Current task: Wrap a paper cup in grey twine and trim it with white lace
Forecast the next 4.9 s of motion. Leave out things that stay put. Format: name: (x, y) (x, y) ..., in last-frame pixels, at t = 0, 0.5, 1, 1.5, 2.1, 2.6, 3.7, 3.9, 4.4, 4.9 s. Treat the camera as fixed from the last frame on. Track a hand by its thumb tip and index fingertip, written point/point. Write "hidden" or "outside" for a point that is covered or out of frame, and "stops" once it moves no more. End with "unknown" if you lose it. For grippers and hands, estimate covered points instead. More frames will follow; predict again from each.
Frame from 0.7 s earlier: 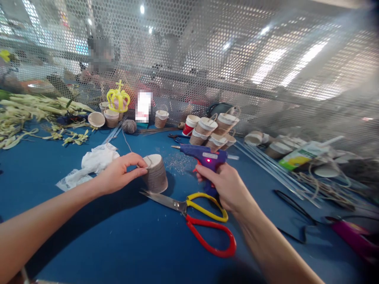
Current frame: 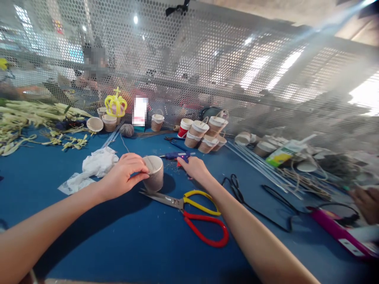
twine-wrapped paper cup: (153, 174) (154, 177) (158, 184) (161, 190) (166, 194) (162, 196) (163, 191) (166, 193) (166, 186) (161, 177)
grey twine strand: (126, 147) (135, 151) (155, 150) (156, 152) (158, 153) (160, 155) (146, 154) (149, 156) (142, 147) (133, 152)
left hand: (148, 174)/(147, 176) (151, 177)/(150, 180) (151, 173)/(149, 178) (154, 177)/(152, 184) (156, 179)/(152, 186) (151, 175)/(150, 180) (162, 180)/(160, 184) (163, 183)/(159, 186) (159, 177)/(155, 183) (153, 174)/(150, 178)
right hand: (179, 159)/(182, 162) (147, 161)/(152, 172) (173, 161)/(172, 167) (173, 166)/(176, 170) (173, 166)/(173, 170) (176, 171)/(180, 173) (170, 179)/(172, 181) (167, 172)/(168, 172) (126, 121)/(120, 117) (181, 158)/(182, 157)

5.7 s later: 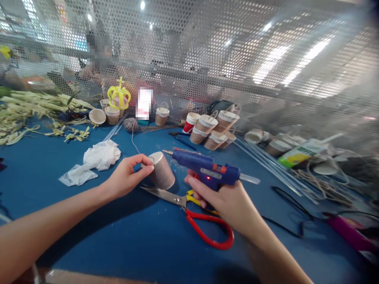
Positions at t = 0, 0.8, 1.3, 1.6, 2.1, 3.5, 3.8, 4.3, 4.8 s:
blue hot glue gun: (205, 170) (193, 178) (194, 178) (196, 175) (197, 175) (200, 171) (196, 174) (192, 179) (200, 172)
right hand: (186, 179)/(188, 181) (183, 181)/(181, 186) (184, 181)/(182, 185) (186, 184)/(181, 186) (189, 183)/(182, 186) (189, 181)/(190, 190) (189, 183)/(182, 186) (185, 184)/(179, 188) (191, 182)/(186, 182)

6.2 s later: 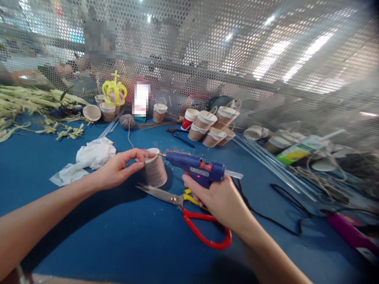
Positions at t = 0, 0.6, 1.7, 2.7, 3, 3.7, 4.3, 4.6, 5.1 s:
twine-wrapped paper cup: (155, 168) (152, 170) (148, 172) (154, 191) (159, 203) (158, 202) (156, 199) (155, 201) (154, 204)
blue hot glue gun: (197, 168) (205, 157) hidden (187, 154) stops
grey twine strand: (130, 141) (126, 141) (118, 138) (156, 143) (160, 145) (163, 145) (152, 146) (152, 150) (151, 152)
left hand: (145, 163)/(141, 167) (142, 162)/(139, 165) (140, 174)/(141, 178) (150, 172)/(147, 175) (151, 177)/(148, 181) (148, 170)/(146, 175) (163, 189)/(159, 185) (164, 189)/(159, 192) (164, 191)/(158, 195)
right hand: (187, 181)/(181, 181) (192, 168)/(190, 171) (150, 142)/(153, 156) (176, 166)/(180, 173) (179, 171)/(185, 178) (183, 177)/(191, 179) (171, 185)/(180, 192) (170, 189)/(178, 195) (170, 192)/(175, 197)

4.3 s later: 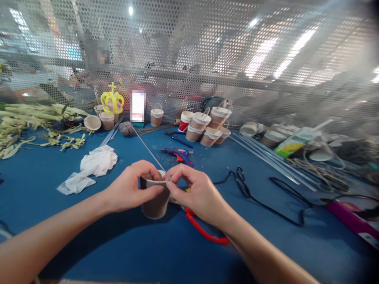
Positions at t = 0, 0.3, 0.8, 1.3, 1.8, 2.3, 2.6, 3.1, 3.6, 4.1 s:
twine-wrapped paper cup: (155, 196) (155, 198) (154, 200) (163, 216) (156, 179) (155, 173) (151, 171) stops
blue hot glue gun: (179, 155) (179, 155) (179, 155) (179, 155) (179, 155) (181, 148) (194, 162) (174, 179) (169, 180) (175, 175)
grey twine strand: (149, 150) (149, 153) (148, 155) (161, 166) (126, 148) stops
left hand: (161, 187)/(158, 184) (162, 187)/(158, 191) (162, 189)/(157, 193) (160, 202)/(152, 205) (148, 174)/(140, 176) (146, 170)/(140, 173) (144, 167)/(140, 170) stops
right hand: (168, 183)/(175, 188) (167, 186)/(174, 191) (167, 189)/(172, 193) (158, 148)/(160, 146) (182, 138)/(185, 145) (181, 157)/(184, 150) (183, 170)/(186, 176) (172, 186)/(171, 188) (173, 184)/(170, 187) (176, 180)/(174, 184)

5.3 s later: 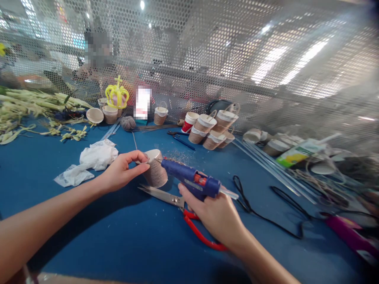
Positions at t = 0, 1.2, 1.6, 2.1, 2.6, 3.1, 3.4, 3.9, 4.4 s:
twine-wrapped paper cup: (155, 169) (156, 169) (156, 170) (157, 170) (157, 170) (156, 170) (155, 172) (154, 173) (154, 177)
blue hot glue gun: (192, 179) (200, 174) (200, 174) (198, 176) (196, 179) (201, 172) (203, 154) (184, 155) (179, 156)
left hand: (148, 165)/(144, 169) (147, 165)/(145, 168) (148, 165)/(145, 167) (148, 165)/(145, 167) (148, 165)/(144, 168) (148, 165)/(145, 167) (147, 165)/(143, 168) (146, 171)/(143, 173) (148, 173)/(145, 175)
right hand: (186, 189)/(178, 188) (190, 187)/(182, 186) (193, 187)/(181, 187) (201, 193)/(180, 186) (187, 192)/(179, 189) (185, 184)/(185, 184) (194, 159)/(195, 164) (182, 155)/(183, 158) (144, 157)/(156, 172)

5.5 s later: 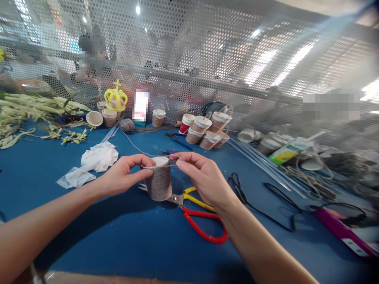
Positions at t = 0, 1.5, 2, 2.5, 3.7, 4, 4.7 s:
twine-wrapped paper cup: (159, 179) (155, 192) (154, 193) (152, 197) (161, 177) (160, 175) (157, 167)
blue hot glue gun: (175, 154) (175, 154) (175, 154) (175, 154) (183, 158) (189, 150) (190, 176)
grey twine strand: (143, 152) (134, 149) (135, 151) (137, 153) (133, 146) (131, 146) (131, 144)
left hand: (152, 170)/(150, 172) (154, 178)/(150, 179) (153, 178)/(150, 180) (160, 184)/(155, 187) (153, 173)/(149, 177) (150, 168)/(149, 171) (147, 164)/(146, 168)
right hand: (176, 161)/(178, 164) (168, 175)/(174, 173) (167, 176)/(173, 174) (163, 180)/(164, 177) (183, 159)/(184, 157) (185, 158)/(188, 159) (183, 181)/(179, 186)

